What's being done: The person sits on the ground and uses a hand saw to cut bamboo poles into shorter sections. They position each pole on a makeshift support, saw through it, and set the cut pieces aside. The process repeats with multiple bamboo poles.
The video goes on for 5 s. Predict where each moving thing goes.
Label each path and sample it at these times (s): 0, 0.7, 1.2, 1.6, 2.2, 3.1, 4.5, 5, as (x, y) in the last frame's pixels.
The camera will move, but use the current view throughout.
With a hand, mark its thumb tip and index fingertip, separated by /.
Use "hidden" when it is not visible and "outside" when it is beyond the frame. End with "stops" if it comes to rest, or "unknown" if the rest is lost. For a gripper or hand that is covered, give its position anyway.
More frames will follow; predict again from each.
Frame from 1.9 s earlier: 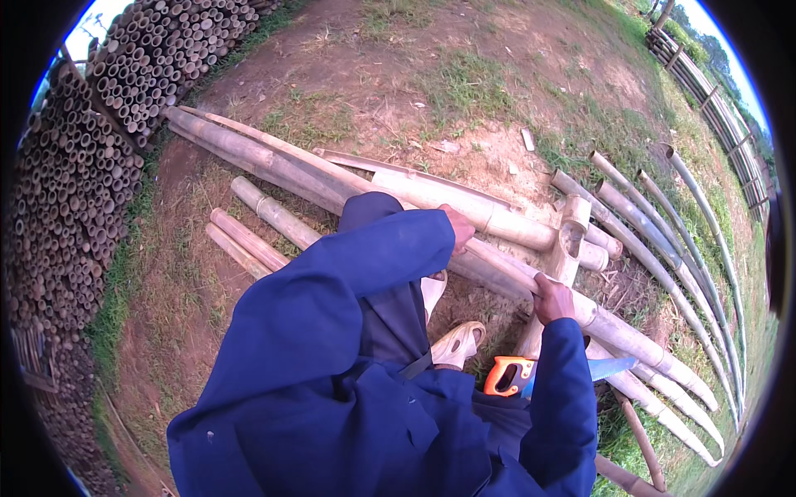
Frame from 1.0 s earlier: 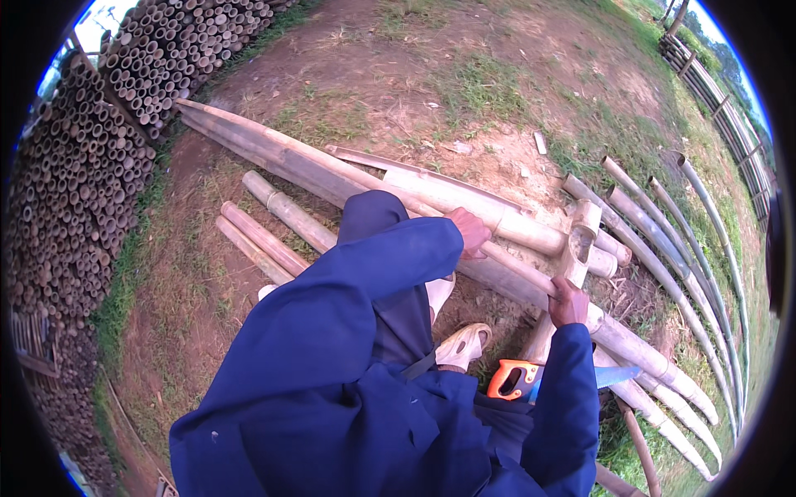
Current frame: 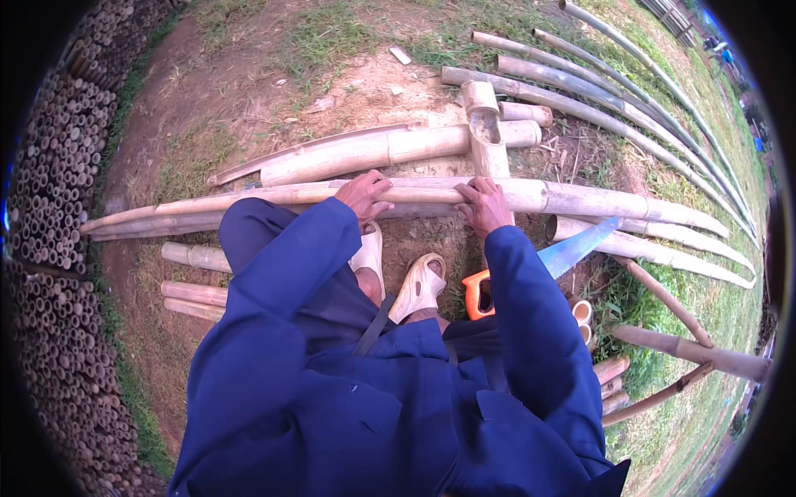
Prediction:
long thin bamboo strip: (280, 194) (308, 188) (317, 189) (322, 188) (319, 189) (312, 188) (320, 123) (320, 123)
hand saw with orange handle: (547, 261) (534, 270) (561, 282) (548, 257) (505, 242) (501, 204) (499, 211) (499, 197)
left hand: (390, 208)/(388, 187) (385, 194)/(386, 174) (385, 198)/(392, 169) (392, 213)/(398, 163) (396, 215)/(404, 173) (400, 214)/(401, 176) (446, 211)/(447, 175) (443, 212)/(443, 177)
right hand: (459, 208)/(458, 190) (461, 297)/(474, 290) (501, 299)/(523, 294) (504, 326)/(520, 320) (487, 299)/(495, 301) (486, 264)/(488, 262) (487, 269)/(490, 264) (484, 255)/(487, 258)

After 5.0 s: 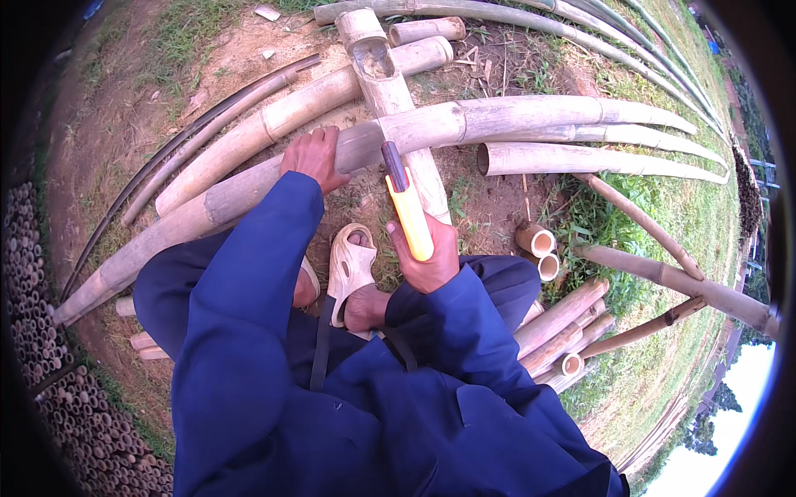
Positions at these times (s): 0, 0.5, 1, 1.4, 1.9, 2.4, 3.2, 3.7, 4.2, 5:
hand saw with orange handle: (389, 149) (420, 240) (421, 232) (400, 167) (406, 176) (393, 154) (400, 167) (404, 157) (409, 165) (431, 256)
right hand: (391, 226)/(396, 227) (430, 333)/(433, 310) (432, 324)/(436, 300) (411, 249)/(414, 247) (420, 265)/(422, 255) (401, 233)/(405, 228) (402, 247)/(410, 232) (416, 242)/(420, 228) (423, 247)/(426, 236) (443, 351)/(449, 328)

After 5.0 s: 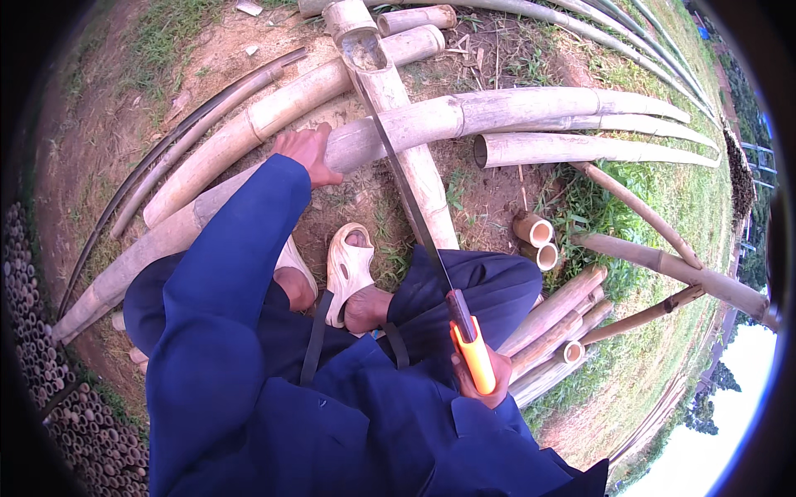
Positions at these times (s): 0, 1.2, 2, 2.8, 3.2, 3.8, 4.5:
hand saw with orange handle: (434, 255) (404, 163) (436, 256) (394, 147) (397, 147) (400, 139) (403, 162)
right hand: (451, 350)/(456, 327) (418, 247)/(420, 232) (456, 356)/(460, 330) (416, 229)/(416, 218) (411, 229)/(414, 214) (422, 228)/(423, 215) (423, 250)/(424, 233)

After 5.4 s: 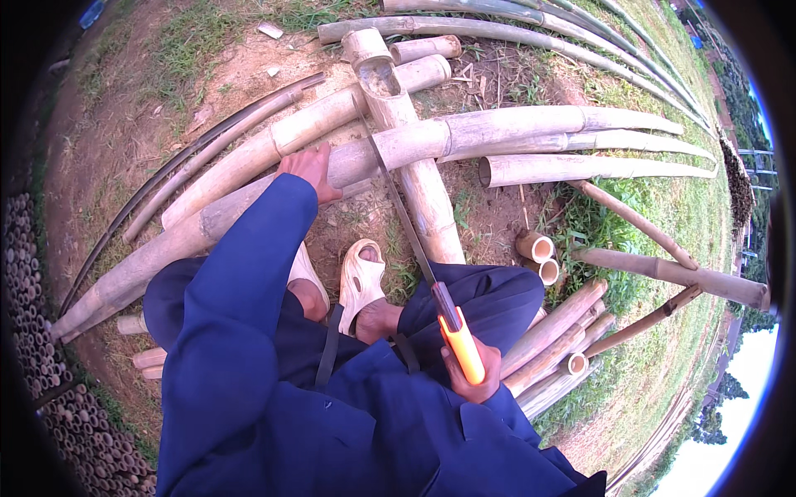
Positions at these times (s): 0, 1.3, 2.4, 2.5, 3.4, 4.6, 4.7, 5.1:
hand saw with orange handle: (420, 257) (400, 206) (425, 264) (422, 256) (390, 172) (387, 170) (394, 194) (391, 169)
right hand: (444, 346)/(448, 327) (415, 287)/(417, 278) (448, 355)/(451, 331) (443, 341)/(446, 318) (397, 242)/(400, 232) (394, 240)/(398, 232) (405, 272)/(410, 259) (396, 238)/(399, 230)

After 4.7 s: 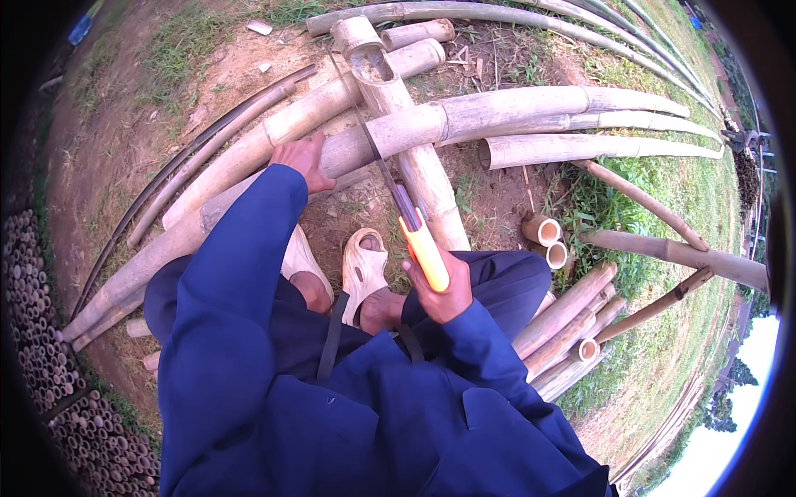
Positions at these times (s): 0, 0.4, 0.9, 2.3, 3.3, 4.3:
hand saw with orange handle: (393, 184) (389, 158) (395, 168) (421, 254) (398, 200) (391, 193)
right hand: (408, 263)/(412, 249) (397, 228)/(400, 220) (411, 240)/(414, 233) (443, 344)/(445, 323) (415, 281)/(418, 267) (412, 272)/(415, 259)

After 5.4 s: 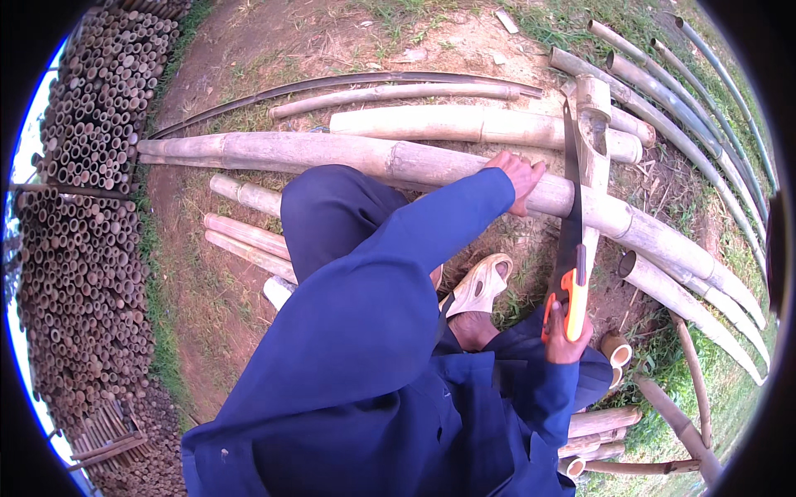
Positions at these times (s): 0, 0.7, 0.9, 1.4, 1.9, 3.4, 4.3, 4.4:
hand saw with orange handle: (572, 230) (554, 306) (567, 259) (558, 278) (554, 297) (558, 291) (572, 218) (561, 261)
long thick bamboo pole: (550, 194) (542, 193) (545, 196) (541, 189) (539, 184) stops
left hand: (526, 213)/(529, 174) (512, 206)/(523, 166) (518, 210)/(528, 170) (513, 202)/(524, 164) (510, 198)/(522, 161) (513, 194)/(522, 152) stops
right hand: (554, 308)/(555, 306) (525, 380)/(538, 365) (540, 326)/(547, 316) (530, 348)/(540, 336) (525, 373)/(537, 359) (525, 365)/(540, 350) (541, 287)/(547, 281) (534, 330)/(543, 318)

